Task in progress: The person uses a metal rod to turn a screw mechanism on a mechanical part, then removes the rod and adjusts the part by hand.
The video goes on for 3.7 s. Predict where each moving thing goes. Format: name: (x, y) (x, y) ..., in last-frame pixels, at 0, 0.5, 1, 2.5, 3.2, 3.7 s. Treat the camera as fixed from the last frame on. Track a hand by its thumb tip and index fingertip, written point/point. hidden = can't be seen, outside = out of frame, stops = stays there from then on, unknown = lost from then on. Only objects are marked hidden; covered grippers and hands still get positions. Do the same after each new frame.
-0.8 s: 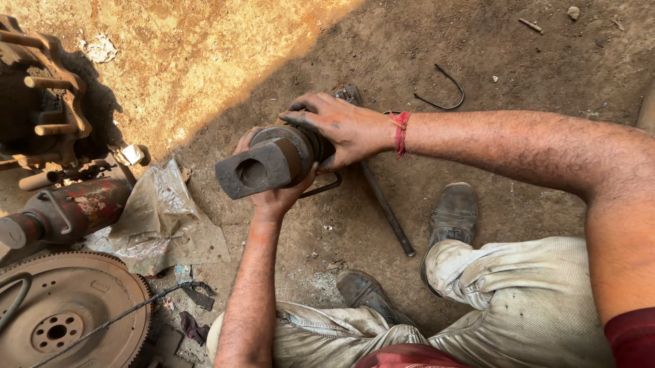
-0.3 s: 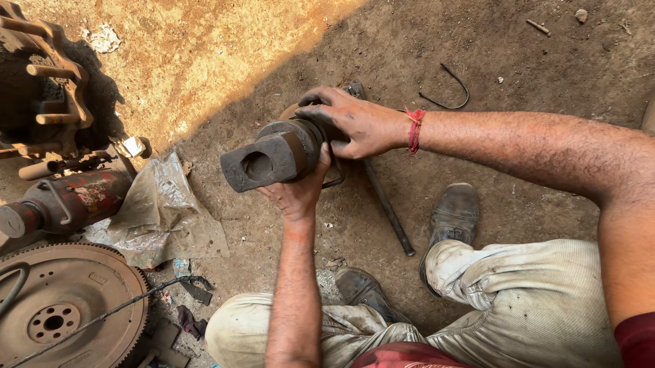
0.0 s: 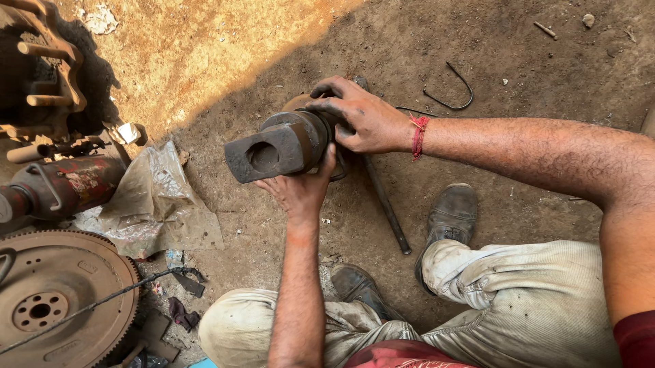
metal bottle jack with flat-headed ram: (298, 137) (297, 137) (297, 137) (337, 121) (339, 122) (339, 133)
left hand: (334, 152)/(277, 135) (327, 158)/(291, 132) (329, 153)/(285, 129) (320, 160)/(298, 118) (331, 162)/(307, 112) (337, 169)/(319, 113)
right hand: (336, 136)/(310, 106) (339, 129)/(317, 115) (343, 132)/(314, 113) (351, 151)/(341, 112) (352, 151)/(341, 121) (346, 165)/(339, 125)

